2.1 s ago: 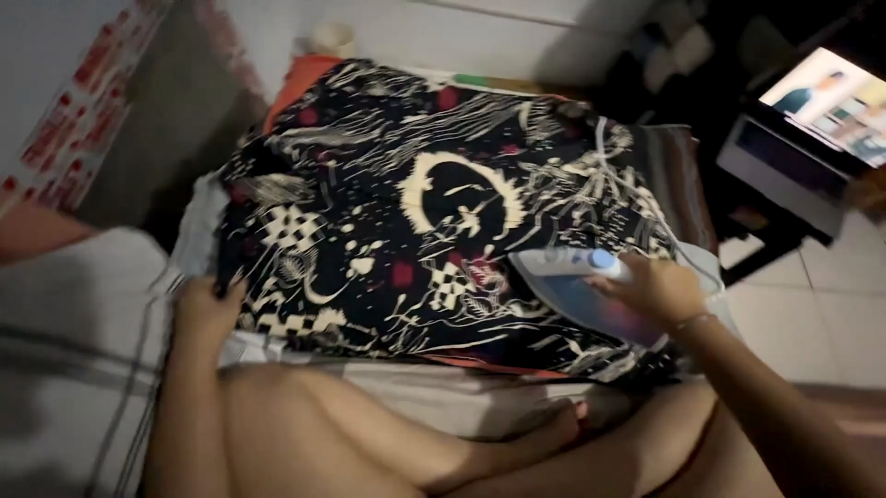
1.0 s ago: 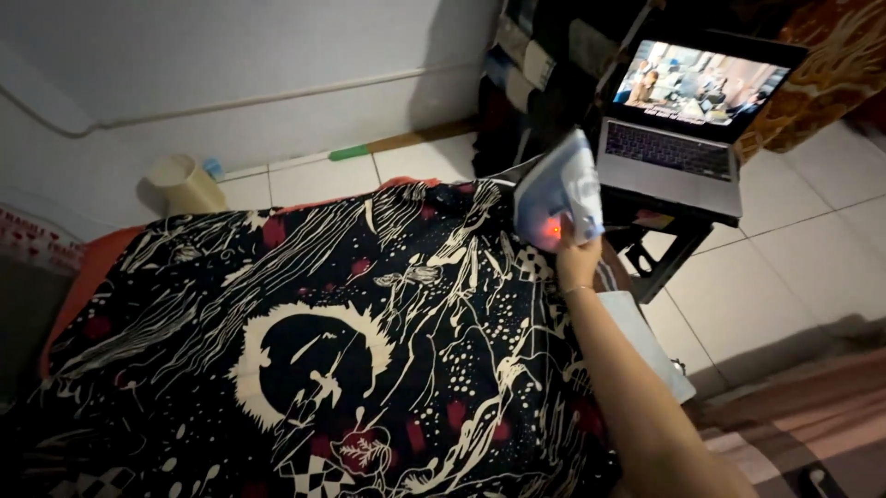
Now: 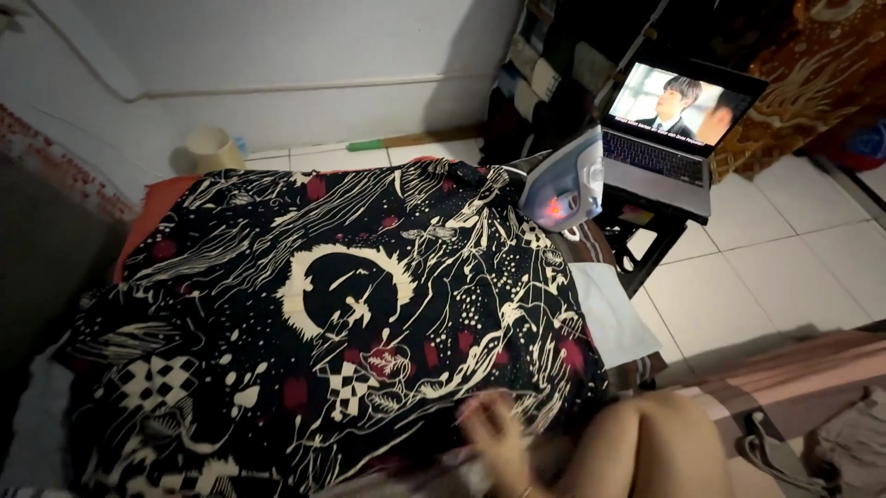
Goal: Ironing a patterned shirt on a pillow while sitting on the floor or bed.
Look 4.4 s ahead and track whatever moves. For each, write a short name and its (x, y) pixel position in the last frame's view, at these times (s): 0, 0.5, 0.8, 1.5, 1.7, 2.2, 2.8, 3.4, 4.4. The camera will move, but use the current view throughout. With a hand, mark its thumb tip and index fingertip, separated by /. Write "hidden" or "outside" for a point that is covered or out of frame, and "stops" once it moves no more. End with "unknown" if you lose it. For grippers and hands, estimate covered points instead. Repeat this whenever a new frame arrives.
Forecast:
black patterned shirt: (346, 311) (361, 309) (376, 306) (377, 311) (381, 315) (383, 318) (391, 327) (388, 327) (396, 327)
right hand: (466, 409)/(471, 408) outside/(254, 493) (293, 465)/(289, 457) (319, 457)/(304, 458) outside/(321, 486) outside outside outside outside

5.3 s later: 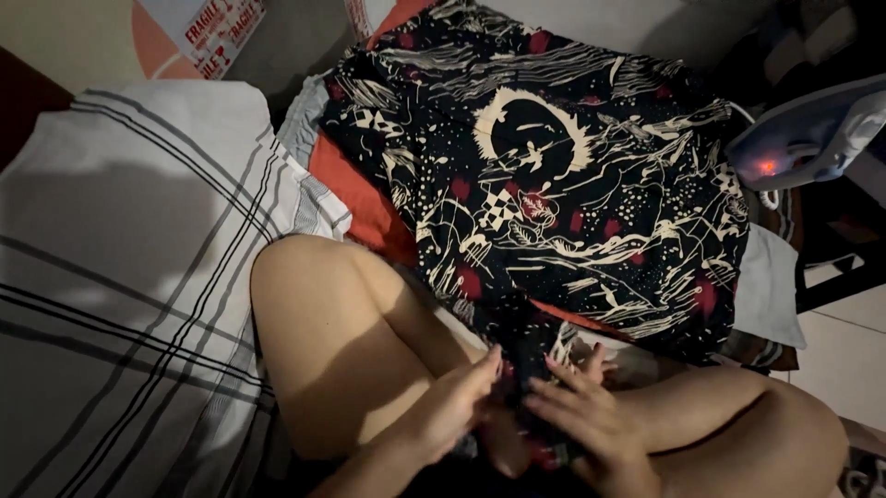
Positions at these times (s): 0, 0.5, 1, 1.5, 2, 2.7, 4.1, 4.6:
blue and white clothes iron: (803, 142) (803, 142) (803, 142) (803, 142) (803, 142) (803, 142) (553, 161) (422, 130)
black patterned shirt: (540, 183) (536, 141) (545, 48) (535, 61) (531, 51) (512, 99) outside outside
left hand: (489, 353)/(514, 361) (446, 202)/(439, 134) (421, 163)/(407, 156) (401, 137)/(386, 142) (414, 112)/(404, 117) (498, 218)/(511, 188) (372, 119)/(354, 111) (342, 122)/(323, 128)
right hand: (550, 433)/(540, 393) (821, 166)/(813, 174) (721, 70)/(737, 55) (653, 127)/(662, 141) (665, 111)/(671, 118) (666, 141)/(676, 140) (576, 150)/(584, 146) (412, 107)/(454, 117)

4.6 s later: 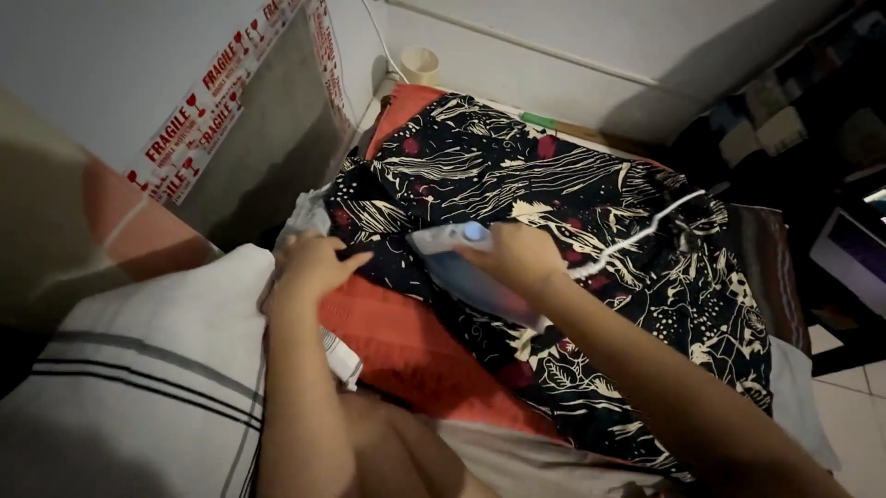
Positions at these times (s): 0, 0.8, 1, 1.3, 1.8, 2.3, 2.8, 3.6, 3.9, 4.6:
blue and white clothes iron: (471, 273) (505, 298) (463, 271) (494, 293) (477, 290) (516, 313) (513, 300) (550, 289) (551, 260) (596, 250)
black patterned shirt: (547, 249) (537, 245) (545, 241) (540, 239) (528, 235) (535, 243) (522, 260) stops
left hand: (367, 249)/(342, 252) (346, 231)/(330, 236) (337, 226)/(326, 231) (327, 224)/(316, 229) (349, 232)/(331, 236) (344, 233)/(323, 236) (382, 229)/(359, 229) (404, 242)/(390, 247) stops
right hand: (461, 251)/(501, 253) (501, 286)/(534, 280) (452, 252)/(490, 246) (483, 278)/(517, 277) (469, 276)/(503, 266) (507, 291)/(540, 301) (509, 283)/(546, 287) (549, 272)/(590, 282) (546, 231)/(579, 250) (601, 221)/(622, 233)

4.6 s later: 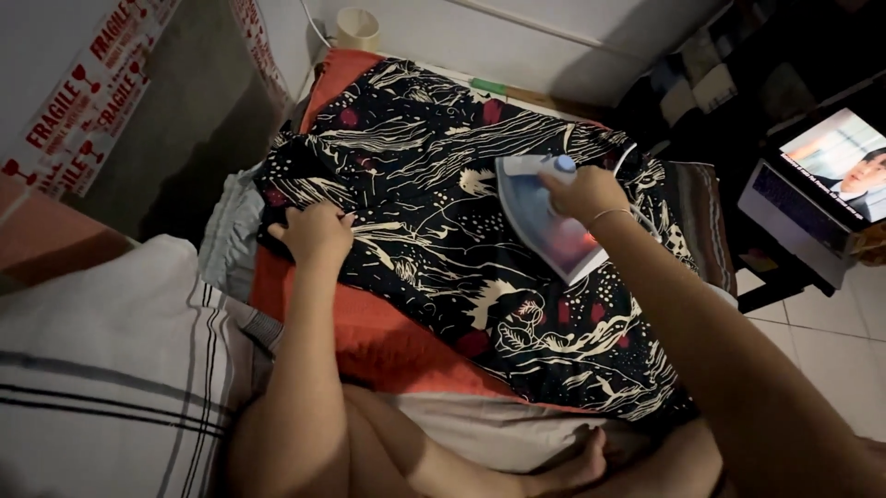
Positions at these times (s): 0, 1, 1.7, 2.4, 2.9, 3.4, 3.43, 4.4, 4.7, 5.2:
blue and white clothes iron: (547, 214) (591, 232) (610, 202) (617, 194) (637, 249) (649, 203) (645, 203) (643, 192) (646, 192) (676, 255)
left hand: (350, 219)/(338, 221) (352, 219)/(341, 224) (495, 326)/(498, 313) (494, 323)/(493, 322) (503, 319)/(499, 319) (497, 322)/(495, 323) (497, 322)/(495, 322) (491, 325)/(491, 326) (490, 324)/(490, 325) (493, 323)/(506, 311)
right hand: (550, 185)/(571, 196) (591, 199)/(616, 225) (613, 162)/(634, 173) (636, 182)/(623, 169) (644, 215)/(647, 225) (650, 168)/(671, 186) (650, 170)/(670, 187) (650, 158)/(679, 178) (651, 156)/(680, 176) (686, 223)/(708, 223)

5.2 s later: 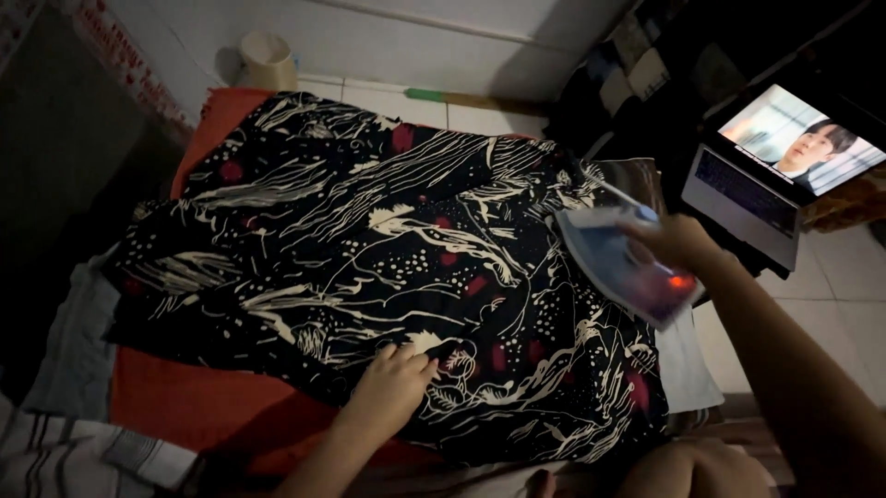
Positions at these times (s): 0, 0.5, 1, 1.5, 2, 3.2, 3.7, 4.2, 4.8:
blue and white clothes iron: (623, 260) (695, 190) (684, 198) (681, 201) (681, 211) stops
black patterned shirt: (388, 274) (388, 274) (388, 274) (388, 274) (388, 274) (375, 232) (395, 274) (429, 293) (429, 283)
left hand: (417, 380)/(433, 363) (432, 370)/(429, 350) (440, 362)/(424, 351) (369, 333)/(344, 319) (311, 291)/(287, 263) (297, 250)/(268, 237) (328, 250)/(313, 247) (342, 251)/(347, 244) (345, 258)/(348, 245)
right hand: (622, 230)/(646, 226) (701, 195)/(707, 201) (671, 215)/(667, 218) (659, 239)/(669, 228) (488, 218)/(494, 213) (357, 119)/(349, 111) (350, 160)/(378, 146) (536, 229)/(554, 207) (613, 356)/(616, 362)

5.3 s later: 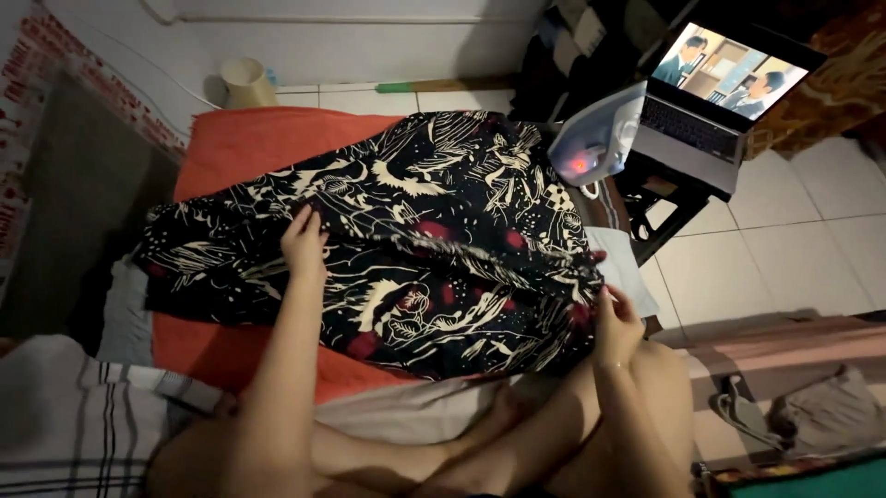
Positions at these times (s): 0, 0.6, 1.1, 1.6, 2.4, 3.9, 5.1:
black patterned shirt: (395, 242) (407, 246) (404, 249) (407, 256) (406, 254) (387, 250) (383, 253)
left hand: (316, 213)/(311, 204) (361, 222)/(359, 225) (379, 226)/(378, 237) (376, 231)/(381, 248) (361, 228)/(366, 224) (414, 257)/(410, 258) (482, 296)/(481, 300)
right hand: (601, 292)/(602, 288) (546, 295)/(553, 295) (532, 302)/(539, 305) (549, 287)/(543, 291) (543, 284)/(532, 288) (563, 281)/(560, 289) (587, 281)/(587, 285)

